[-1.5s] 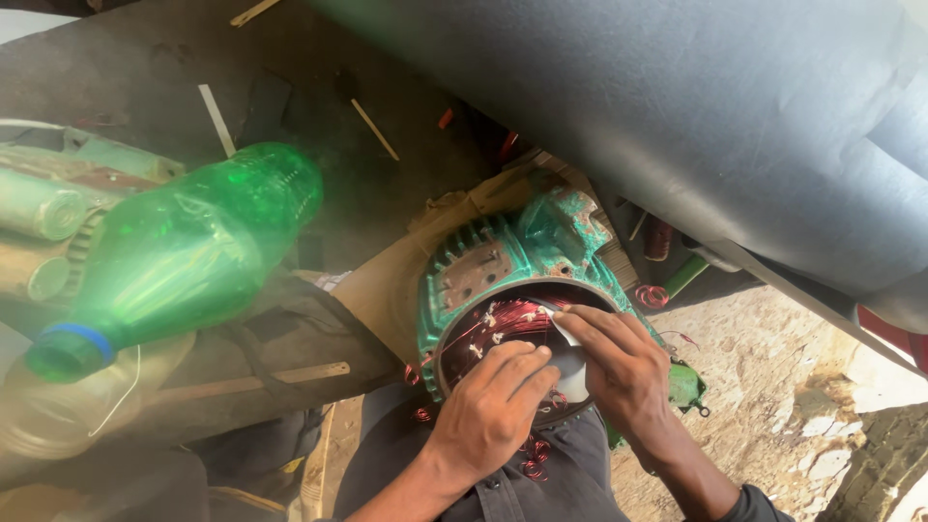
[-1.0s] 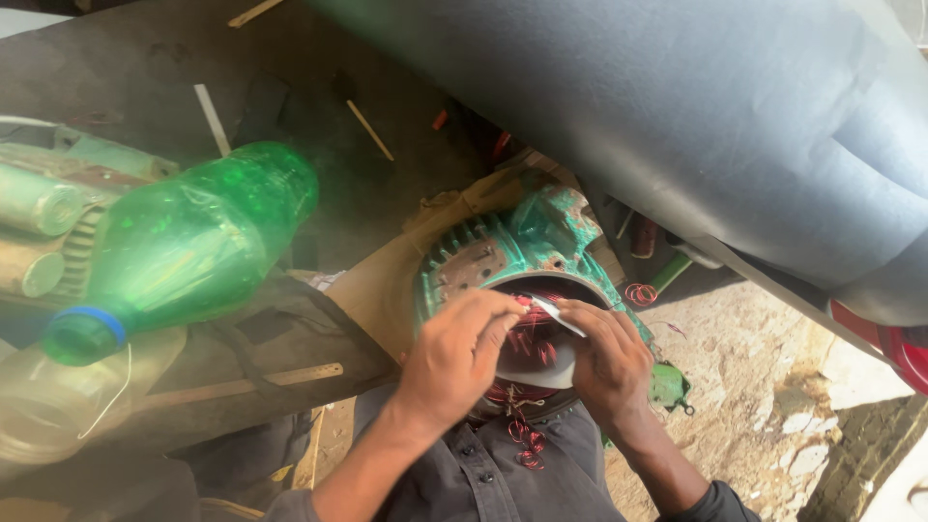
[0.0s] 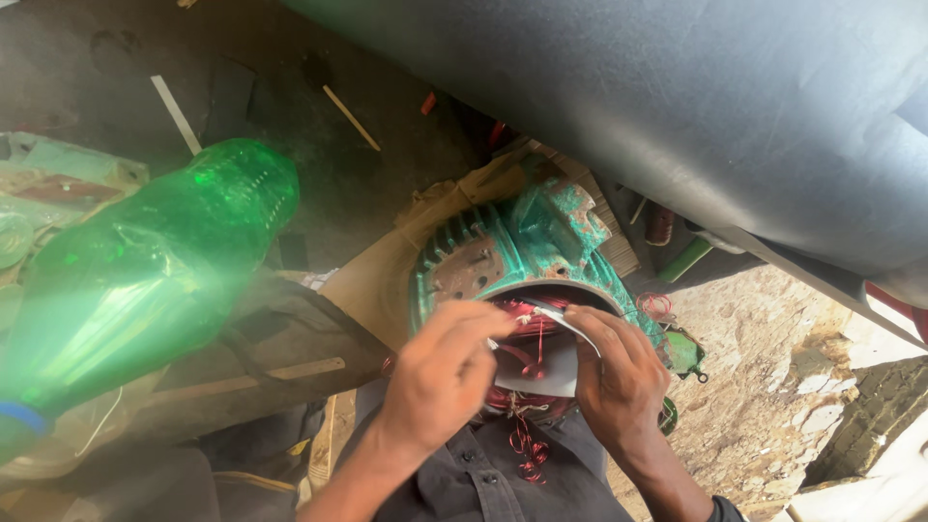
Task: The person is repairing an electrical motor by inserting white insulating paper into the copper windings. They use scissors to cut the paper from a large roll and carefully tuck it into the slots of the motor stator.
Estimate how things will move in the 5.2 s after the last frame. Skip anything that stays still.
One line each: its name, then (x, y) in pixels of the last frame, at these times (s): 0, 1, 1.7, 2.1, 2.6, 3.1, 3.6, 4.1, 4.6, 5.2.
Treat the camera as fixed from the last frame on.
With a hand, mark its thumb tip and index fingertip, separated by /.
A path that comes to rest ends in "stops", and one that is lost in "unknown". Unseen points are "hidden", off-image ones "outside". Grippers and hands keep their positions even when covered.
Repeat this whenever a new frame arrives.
white insulating paper strip: (567, 326) (566, 325) (580, 338) (588, 331) (592, 339) (588, 345) (581, 332) (572, 337) (556, 315) (573, 316)
left hand: (492, 358)/(508, 339) (526, 270)/(520, 269) (523, 371)/(521, 351) (470, 394)/(478, 370) (502, 426)/(510, 402) (425, 385)/(414, 385) (539, 383)/(546, 351) (531, 396)/(551, 361) (513, 295)/(532, 278) (522, 320)/(543, 296)
right hand: (583, 334)/(572, 312) (577, 331)/(570, 309) (590, 341)/(586, 323) (588, 330)/(588, 312) (583, 333)/(592, 316) (578, 342)/(610, 318) (595, 340)/(563, 300) (583, 345)/(554, 305) (577, 327)/(547, 300) (571, 316)/(556, 300)

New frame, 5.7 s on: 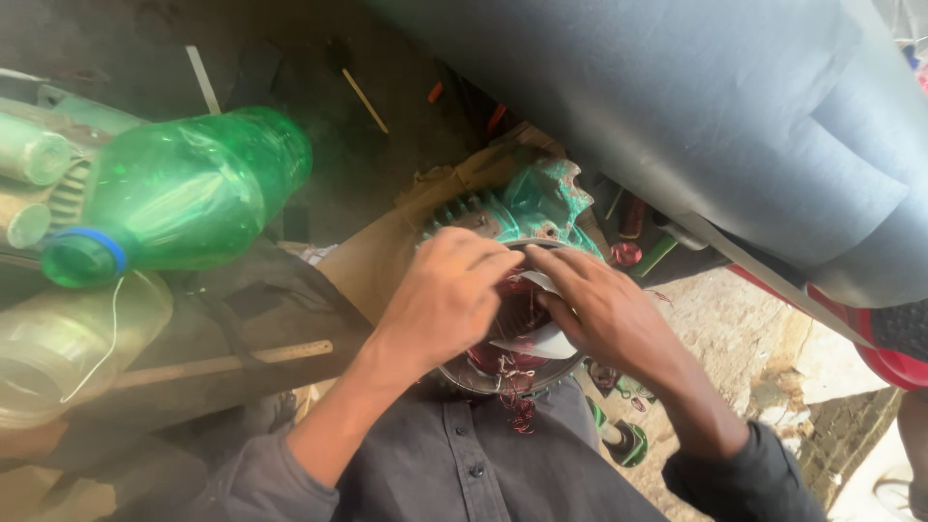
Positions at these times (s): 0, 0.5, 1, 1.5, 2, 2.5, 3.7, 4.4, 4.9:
white insulating paper strip: (550, 278) (541, 273) (536, 267) (534, 277) (531, 278) (522, 277) (487, 294) (511, 276) (508, 269)
left hand: (493, 292)/(513, 261) (517, 274)/(509, 265) (505, 268)/(480, 267) (483, 277)/(470, 278) (499, 279)/(502, 281) (494, 280)/(506, 270) (460, 309)/(463, 291) (488, 294)/(485, 287) (484, 286)/(488, 276)
right hand: (550, 298)/(540, 258) (561, 292)/(555, 276) (558, 288)/(551, 279) (563, 294)/(552, 280) (566, 290)/(553, 272) (556, 279)/(549, 265) (508, 299)/(481, 283) (543, 275)/(514, 261) (542, 262)/(513, 250)

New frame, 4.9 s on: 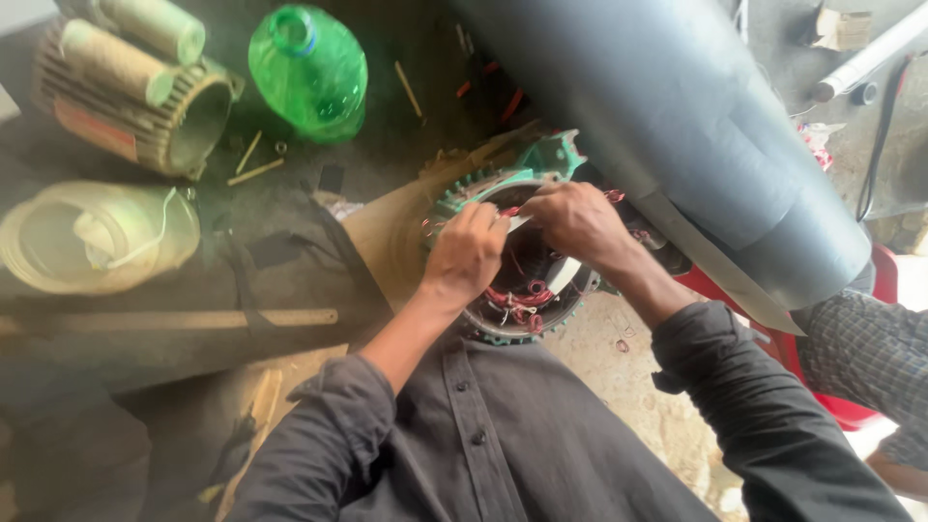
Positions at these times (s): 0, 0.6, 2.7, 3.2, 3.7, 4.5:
white insulating paper strip: (518, 222) (490, 221) hidden (483, 230) (486, 215) (538, 213)
left hand: (498, 232)/(501, 226) (466, 267)/(464, 244) (479, 233)/(466, 222) (462, 251)/(456, 243) (474, 232)/(461, 227) (510, 225)/(499, 218)
right hand: (545, 219)/(521, 209) (520, 206)/(508, 208) (508, 225)/(492, 221) (495, 218)/(485, 218) (505, 202)/(497, 202) (561, 227)/(567, 224)

